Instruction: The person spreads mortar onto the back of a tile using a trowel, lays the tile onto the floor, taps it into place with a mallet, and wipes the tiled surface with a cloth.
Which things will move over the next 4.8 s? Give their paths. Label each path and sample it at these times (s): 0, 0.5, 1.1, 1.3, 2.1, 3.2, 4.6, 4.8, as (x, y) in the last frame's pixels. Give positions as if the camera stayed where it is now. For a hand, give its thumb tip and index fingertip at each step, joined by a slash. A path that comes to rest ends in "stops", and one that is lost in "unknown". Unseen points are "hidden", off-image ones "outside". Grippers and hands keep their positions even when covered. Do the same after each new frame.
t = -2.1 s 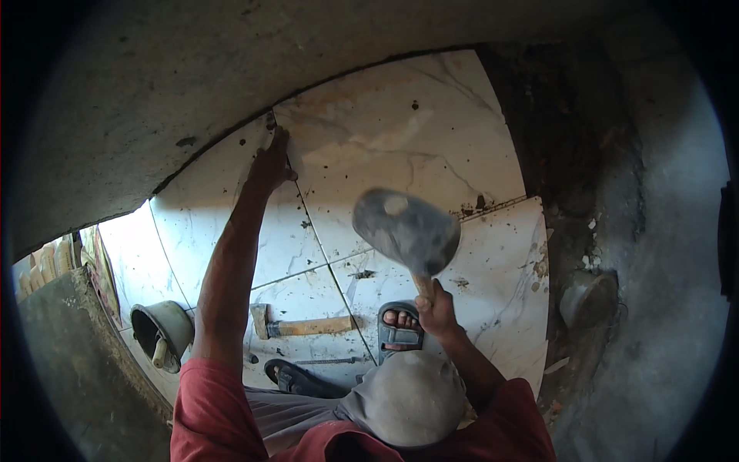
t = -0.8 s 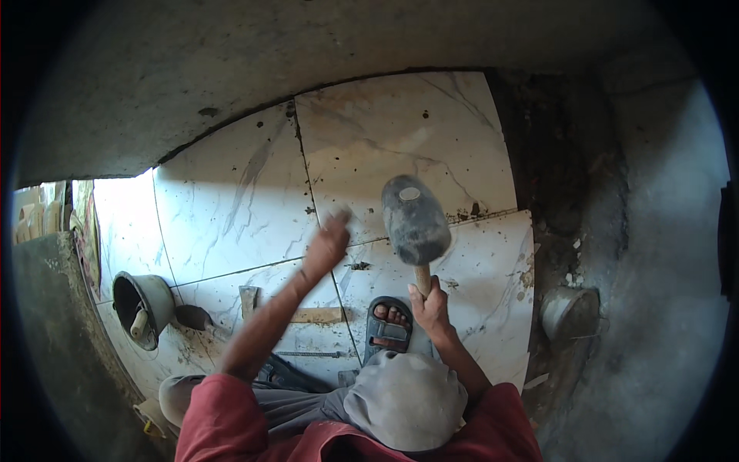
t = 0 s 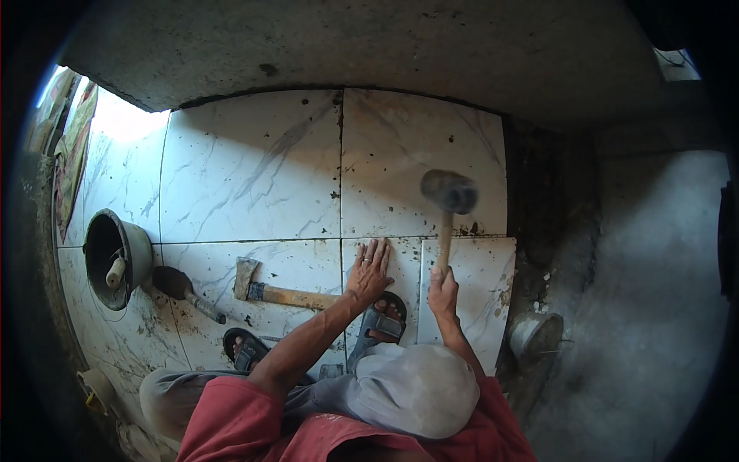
rubber mallet with wooden handle: (448, 208) (467, 201) (437, 137) (421, 122) (397, 128) (397, 143) (473, 195) (486, 185)
left hand: (394, 280)/(388, 245) (393, 279)/(391, 243) (388, 281)/(390, 243) (384, 280)/(387, 243) (388, 282)/(392, 245) (332, 170)/(344, 150) (335, 201)/(349, 154) (338, 202)/(349, 153)
right hand: (434, 268)/(438, 274) (440, 254)/(441, 259) (417, 199)/(421, 203) (415, 192)/(420, 200) (407, 187)/(412, 194) (408, 204)/(411, 213) (458, 251)/(461, 257) (457, 249)/(456, 255)

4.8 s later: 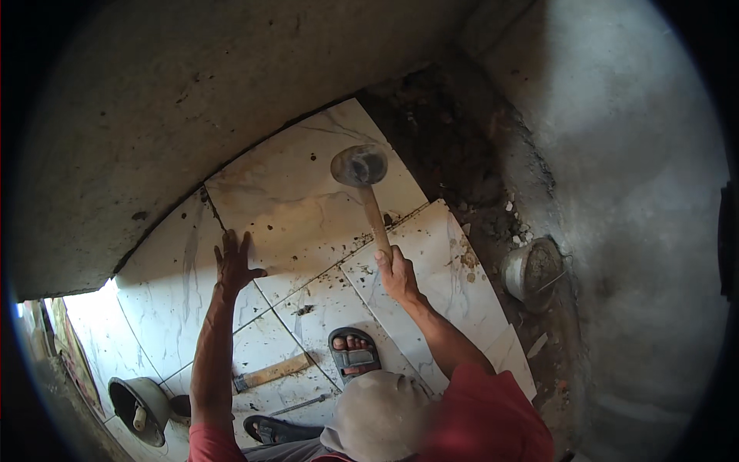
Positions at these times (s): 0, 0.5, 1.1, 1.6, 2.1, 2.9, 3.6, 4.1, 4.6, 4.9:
rubber mallet with wooden handle: (363, 181) (338, 159) (381, 269) (402, 306) stops
left hand: (262, 277)/(245, 233) (323, 271)/(311, 229) (322, 271)/(310, 229) (324, 261)/(309, 232) (323, 256)/(309, 232) (323, 257)/(310, 233) (248, 249)/(232, 228) (255, 247)/(241, 212) (245, 241)/(233, 215) (245, 268)/(241, 240)
right hand: (375, 256)/(384, 259) (359, 219)/(366, 223) (405, 327)/(406, 343) (414, 259)/(421, 236) (345, 192)/(351, 165) (325, 177)/(334, 146) (324, 172)/(330, 148) (341, 161)/(335, 143) (415, 313)/(400, 277) (414, 310)/(398, 278)

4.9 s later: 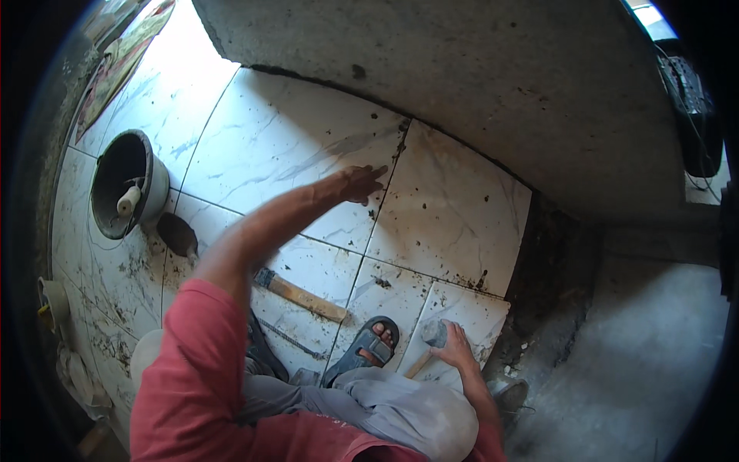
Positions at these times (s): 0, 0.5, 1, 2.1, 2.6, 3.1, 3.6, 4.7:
left hand: (362, 200)/(381, 179) (309, 294)/(336, 272) (352, 285)/(374, 259) (226, 311)/(217, 290) (187, 306)/(175, 294) (203, 393)/(186, 389) (200, 337)/(210, 318) (237, 316)/(246, 305)
right hand: (432, 351)/(444, 321) (434, 348)/(450, 319) (434, 349)/(452, 321) (442, 342)/(458, 315) (438, 305)/(445, 277) (351, 239)/(345, 216) (375, 266)/(379, 261) (401, 344)/(386, 335)

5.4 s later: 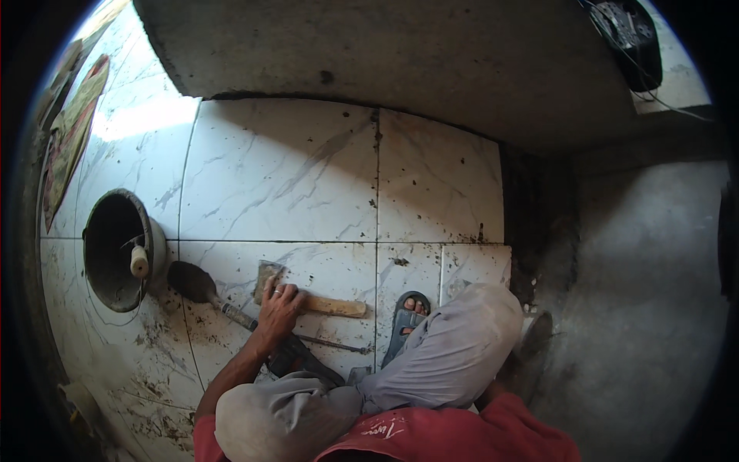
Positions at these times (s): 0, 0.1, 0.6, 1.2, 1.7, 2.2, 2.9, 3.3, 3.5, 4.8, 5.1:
dirty beige cloth: hidden hidden hidden (426, 425) (493, 396) (543, 217) (429, 217) (418, 225) (434, 248) (375, 233) (317, 236)
left hand: (298, 307)/(306, 297) (283, 307)/(290, 293) (259, 250)/(271, 224) (391, 296)/(406, 279) (383, 309)/(390, 291) (377, 311)/(384, 292) (375, 314)/(381, 292) (369, 319)/(377, 297) (379, 322)/(388, 300) (376, 346)/(386, 320) (376, 351)/(383, 324)
right hand: (422, 311)/(401, 309) (424, 318)/(402, 315) (432, 362)/(414, 361) (396, 425)/(425, 427) (520, 405)/(524, 399) (570, 223)/(566, 212) (419, 240)/(425, 244) (479, 223)/(481, 215) (491, 242)/(493, 243) (442, 241)/(459, 226) (342, 245)/(337, 221)

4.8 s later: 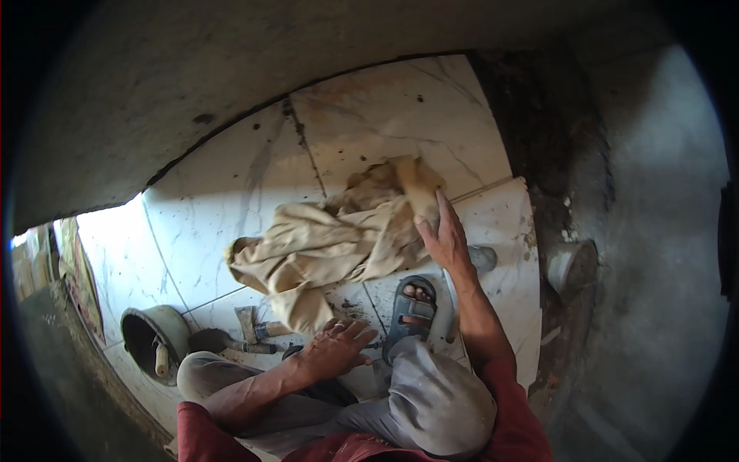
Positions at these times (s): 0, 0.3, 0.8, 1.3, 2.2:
dirty beige cloth: (335, 243) (290, 257) (395, 200) (262, 313) (247, 267)
left hand: (367, 360)/(373, 330) (367, 365)/(371, 335) (369, 363)/(370, 332) (358, 356)/(369, 322) (341, 370)/(346, 345)
right hand: (418, 219)/(439, 189) (322, 250)/(307, 228) (467, 164)/(472, 128) (277, 292)/(253, 273) (262, 228)/(244, 224)

